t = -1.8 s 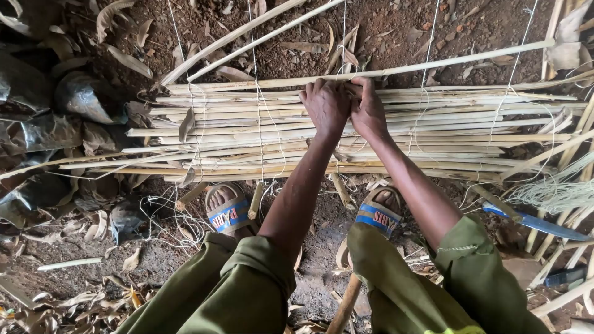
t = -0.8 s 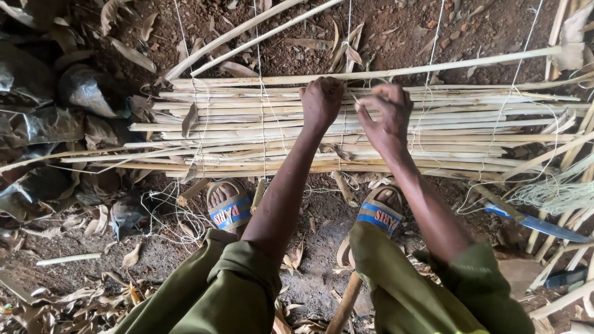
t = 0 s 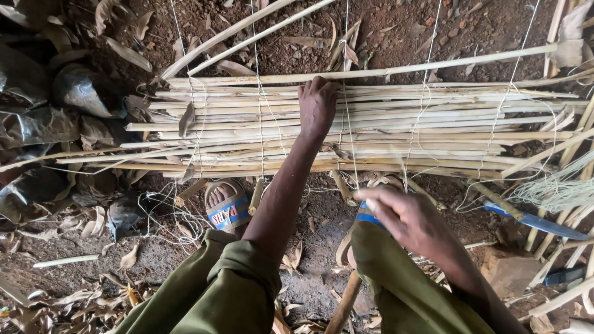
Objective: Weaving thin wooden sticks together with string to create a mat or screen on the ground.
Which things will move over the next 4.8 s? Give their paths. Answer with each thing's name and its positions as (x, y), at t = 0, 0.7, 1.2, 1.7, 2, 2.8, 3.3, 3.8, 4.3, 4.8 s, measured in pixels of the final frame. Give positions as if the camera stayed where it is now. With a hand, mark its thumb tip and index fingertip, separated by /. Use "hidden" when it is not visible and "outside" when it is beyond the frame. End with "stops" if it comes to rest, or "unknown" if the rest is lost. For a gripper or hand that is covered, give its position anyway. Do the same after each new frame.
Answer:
long pale wooden stick: (362, 73) (367, 73) (362, 84) (357, 83) (358, 81) (354, 85) (348, 86) stops
white binding string: (352, 144) (352, 152) (352, 161) (350, 157) (355, 129) (351, 91) (350, 69) (343, 65) (341, 63) (348, 65)
left hand: (340, 96)/(338, 90) (338, 93)/(340, 86) (340, 88)/(349, 82) (342, 85)/(345, 86) (344, 91)/(348, 84) (340, 85)/(338, 83) stops
right hand: (375, 209)/(357, 199) (376, 237)/(375, 245) (379, 234)/(368, 238) (375, 235)/(358, 234) (381, 172)/(366, 162) (356, 116)/(356, 90) (354, 76)/(356, 74) (343, 73)/(342, 72) (340, 72)/(339, 72) (354, 72)/(356, 69)

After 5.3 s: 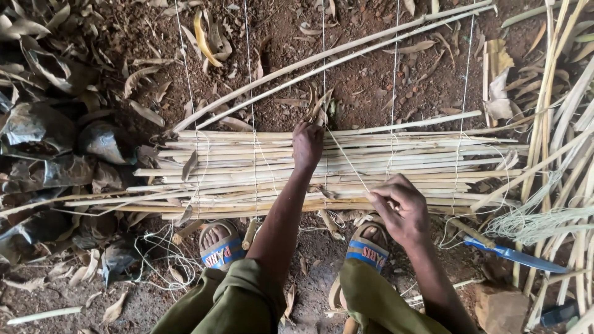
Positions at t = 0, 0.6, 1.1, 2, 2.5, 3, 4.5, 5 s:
white binding string: (348, 160) (346, 167) (332, 167) (340, 171) (347, 178) (329, 168) stops
left hand: (323, 130)/(321, 132) (324, 130)/(325, 130) (327, 133)/(328, 131) (330, 135)/(333, 132) (328, 133)/(333, 135) (316, 141)/(332, 128) (259, 131)/(261, 129) (259, 131)/(260, 129)
right hand: (372, 193)/(370, 193) (365, 207)/(373, 202) (338, 203)/(340, 207) (356, 212)/(352, 211) (355, 218)/(360, 212) (359, 189)/(354, 180) (280, 174)/(269, 171) (291, 182)/(286, 178)

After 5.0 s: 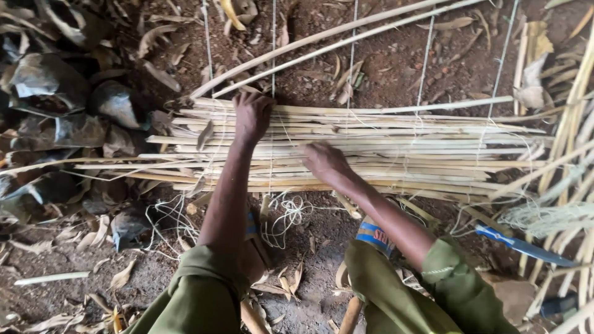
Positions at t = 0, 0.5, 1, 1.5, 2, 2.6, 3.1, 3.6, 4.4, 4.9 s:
white binding string: (413, 147) (414, 127) (417, 136) (433, 110) (413, 95) (408, 93) (409, 91) (408, 95) (491, 194) (416, 160)
left hand: (273, 105)/(274, 103) (287, 100)/(292, 96) (397, 114)/(400, 110) (409, 121)/(407, 119) (400, 115)/(398, 120) (403, 115)/(403, 119) (403, 116)/(402, 119) (404, 116)/(401, 117) (401, 106)/(404, 114) (400, 106)/(402, 116)
right hand: (305, 160)/(300, 156) (409, 129)/(412, 134) (420, 135)/(416, 133) (445, 111)/(439, 106) (431, 104)/(432, 103) (404, 104)/(403, 104) (406, 105)/(404, 103) (430, 98)/(428, 95) outside (473, 257)/(474, 235)

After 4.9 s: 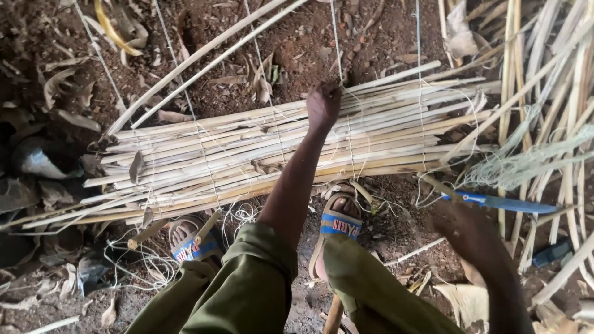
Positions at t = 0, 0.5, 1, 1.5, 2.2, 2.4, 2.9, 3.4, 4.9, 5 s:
white binding string: (364, 139) (340, 88) (349, 102) (350, 115) (347, 117) (346, 118) (353, 116) (345, 120) stops
white binding string: (449, 93) (449, 93) (449, 93) (449, 93) (449, 93) (449, 93) (449, 93) (449, 93) (429, 44) (423, 44)
left hand: (333, 88)/(338, 98) (337, 92)/(336, 90) (341, 89)/(337, 90) (338, 96)/(337, 92) (335, 96)/(335, 94) (334, 96)/(336, 94) (331, 98)/(333, 93) (335, 95)/(339, 92) (400, 76)/(399, 86) (403, 76)/(400, 85)
right hand: (433, 229)/(433, 207) (346, 91)/(344, 89) (355, 103)/(350, 103) (363, 131)/(355, 127) (358, 137)/(351, 132) (358, 136)/(350, 133) (368, 134)/(363, 130) (403, 124)/(403, 119) (445, 61)/(442, 58) (437, 54)/(436, 57)

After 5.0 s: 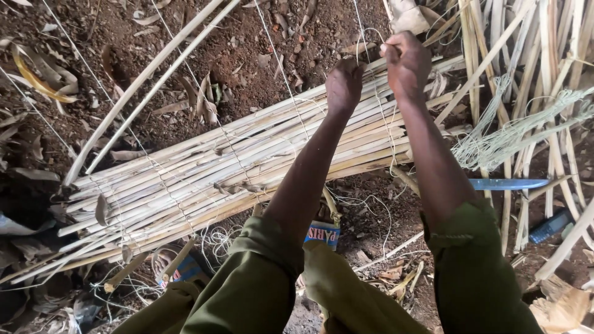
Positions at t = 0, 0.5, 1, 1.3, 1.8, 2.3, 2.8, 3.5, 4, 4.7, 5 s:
white binding string: (371, 31) (362, 49) (364, 50) (369, 57) (408, 110) (423, 141) (406, 153) (427, 148) (414, 149) (369, 199) (207, 206)
left hand: (362, 66)/(360, 76) (359, 65)/(364, 73) (356, 68)/(361, 78) (361, 69)/(357, 83) (359, 69)/(359, 83) (357, 66)/(363, 69) (359, 66)/(367, 67) (353, 68)/(362, 71) (359, 82)/(369, 58) (357, 119)/(356, 114) (177, 123)/(181, 125)
right hand: (385, 41)/(388, 43) (365, 56)/(365, 54) (372, 46)/(375, 44) (384, 46)/(381, 50) (506, 181)/(510, 182) (478, 190)/(486, 195) (405, 212)/(411, 233) (450, 203)/(447, 217) (423, 182)/(422, 187) (428, 223)/(423, 215) (449, 239)/(453, 223)

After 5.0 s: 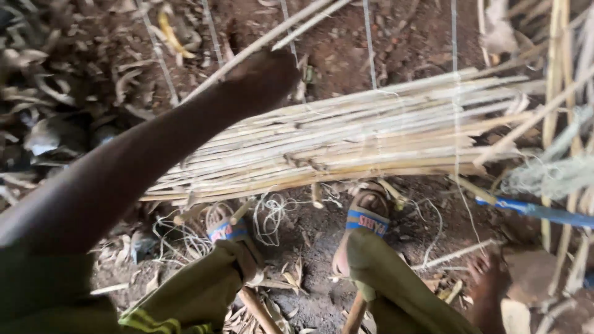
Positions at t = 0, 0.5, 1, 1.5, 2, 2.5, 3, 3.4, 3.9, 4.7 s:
thin pale wooden stick: (311, 23) (311, 23) (311, 23) (311, 23) (311, 23) (311, 23) (311, 23) (311, 41) (311, 82) (309, 80)
long curved wooden stick: (260, 43) (260, 43) (260, 43) (260, 43) (266, 22) (271, 16) (283, 9) (262, 12) (265, 18) (254, 17)
left hand: (283, 81)/(286, 84) (160, 150)/(158, 148) (209, 154)/(206, 150) (188, 124)/(189, 122) (187, 118)/(192, 121) (182, 110)/(187, 115) (195, 96)/(199, 95) (171, 92)/(175, 105) (173, 105)/(177, 99) (162, 105)/(172, 108)
right hand: (484, 260)/(491, 246) (460, 226)/(464, 218) (210, 134)/(222, 136) (194, 120)/(192, 124) (193, 132)/(188, 133) (201, 138)/(200, 137) (201, 128)/(202, 127) (236, 77)/(224, 62) (243, 87)/(246, 93) (249, 88)/(246, 91)

